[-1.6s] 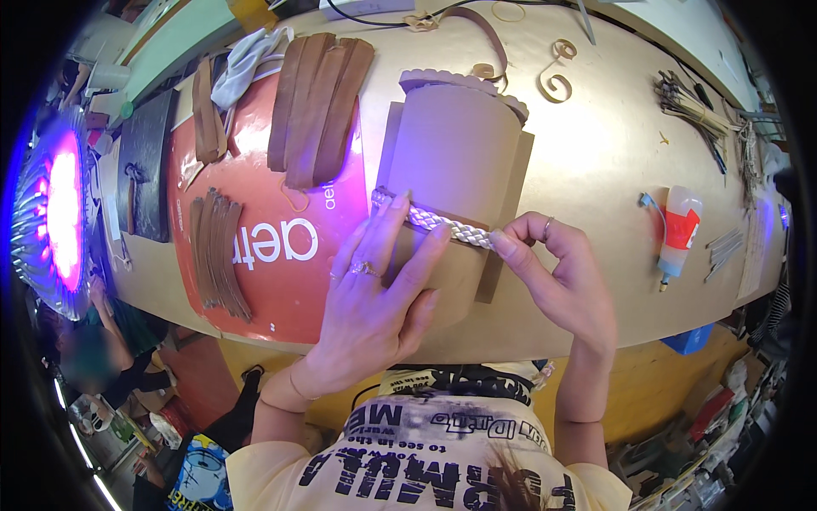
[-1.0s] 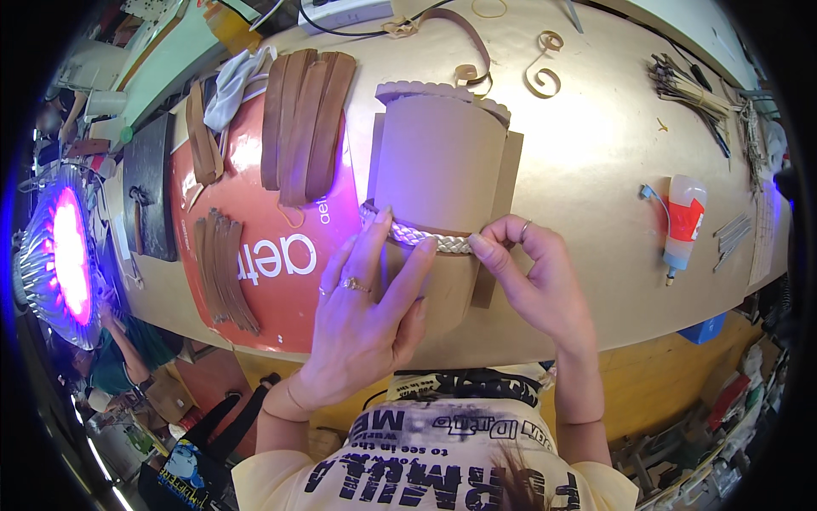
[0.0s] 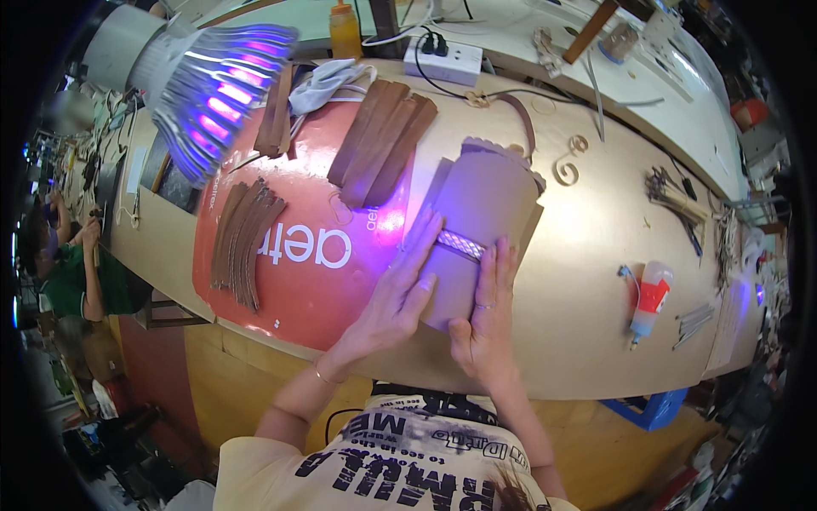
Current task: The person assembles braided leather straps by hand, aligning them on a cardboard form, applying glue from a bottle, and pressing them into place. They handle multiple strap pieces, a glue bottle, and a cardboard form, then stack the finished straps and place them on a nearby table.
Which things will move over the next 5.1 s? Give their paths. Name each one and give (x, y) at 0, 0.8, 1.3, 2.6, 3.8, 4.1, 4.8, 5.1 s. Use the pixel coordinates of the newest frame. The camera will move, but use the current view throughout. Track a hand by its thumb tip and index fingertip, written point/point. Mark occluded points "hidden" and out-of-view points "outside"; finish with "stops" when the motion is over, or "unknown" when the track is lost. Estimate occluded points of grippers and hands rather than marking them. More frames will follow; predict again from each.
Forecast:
single braided leather strap: (460, 244) (390, 207) (293, 234) hidden hidden hidden hidden hidden
stack of braided leather straps: (241, 240) (241, 240) (241, 240) hidden (267, 252) (276, 261) (272, 270) (269, 271)
left hand: (433, 280)/(439, 221) (353, 247)/(357, 243) (294, 253)/(257, 246) (246, 224)/(226, 190) (286, 248)/(249, 213) (295, 256)/(258, 217) (283, 256)/(277, 238) (283, 258)/(278, 238)
right hand: (442, 322)/(490, 245) (529, 303)/(574, 268) (520, 305)/(546, 278) (570, 334)/(563, 338) (579, 343)/(575, 342) (528, 357)/(524, 348) (285, 267)/(287, 260) (281, 268)/(280, 257)

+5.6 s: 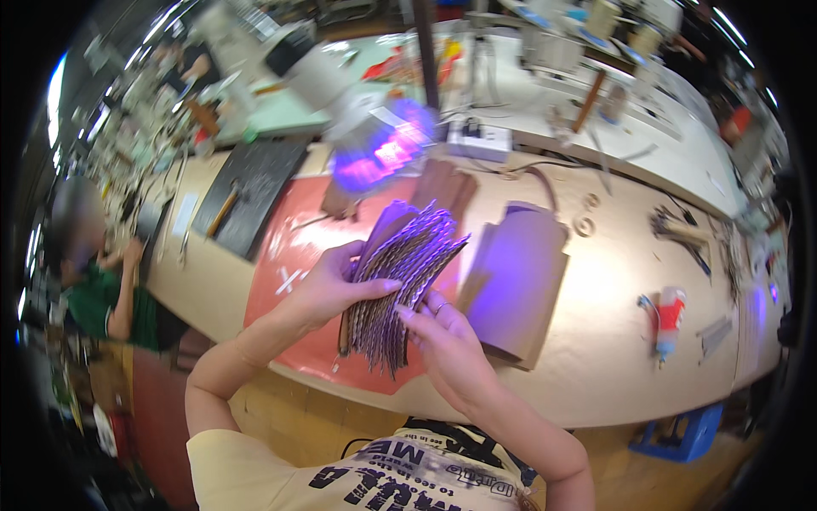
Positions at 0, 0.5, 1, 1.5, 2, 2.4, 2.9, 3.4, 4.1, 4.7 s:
stack of braided leather straps: (393, 278) (699, 377) hidden hidden hidden hidden hidden hidden hidden hidden
left hand: (395, 288)/(394, 254) (650, 336)/(648, 303) (739, 445)/(739, 421) unknown
right hand: (399, 310)/(395, 283) (671, 373)/(662, 340) unknown

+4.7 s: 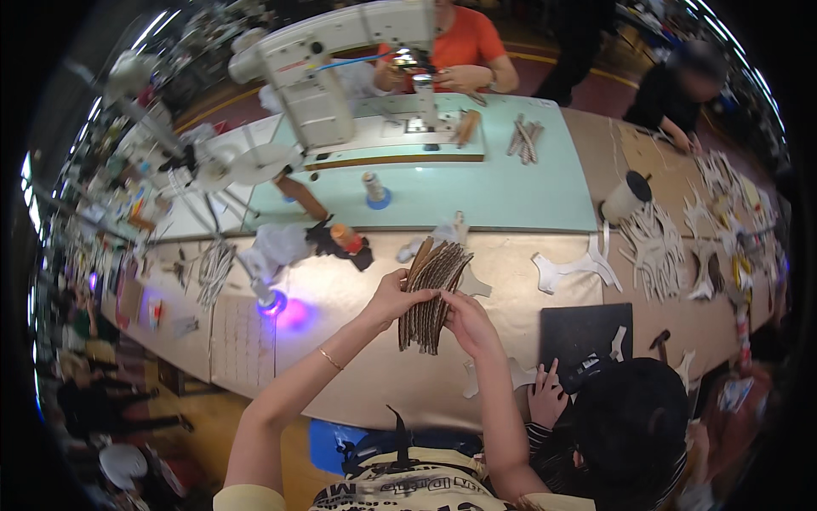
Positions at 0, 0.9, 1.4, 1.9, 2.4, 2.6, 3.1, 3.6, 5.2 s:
stack of braided leather straps: (428, 293) (510, 197) (507, 195) (512, 195) (512, 197) (509, 195) stops
left hand: (433, 291)/(424, 280) (506, 188)/(501, 191) (488, 185)/(479, 184) (491, 186)/(483, 184) (492, 189)/(482, 179) (490, 187)/(480, 175) (484, 180)/(477, 173) (573, 469)/(613, 455) unknown
right hand: (447, 292)/(438, 292) (514, 192)/(517, 204) (516, 194)/(529, 203) (519, 206)/(527, 206) (532, 203)/(540, 203) (526, 205)/(532, 203) (517, 197)/(526, 197) (426, 293)/(432, 282) outside

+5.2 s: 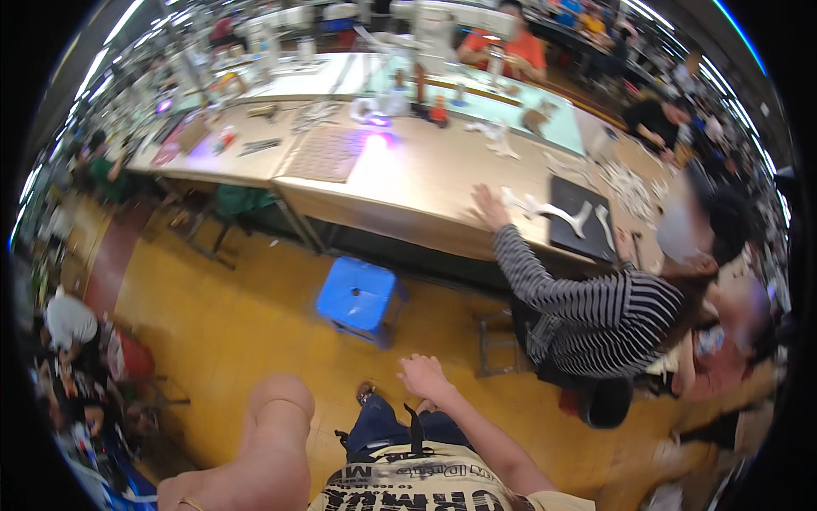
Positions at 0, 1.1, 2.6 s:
right hand: (399, 376)/(406, 369) (332, 355)/(339, 351) (158, 207)/(161, 206)

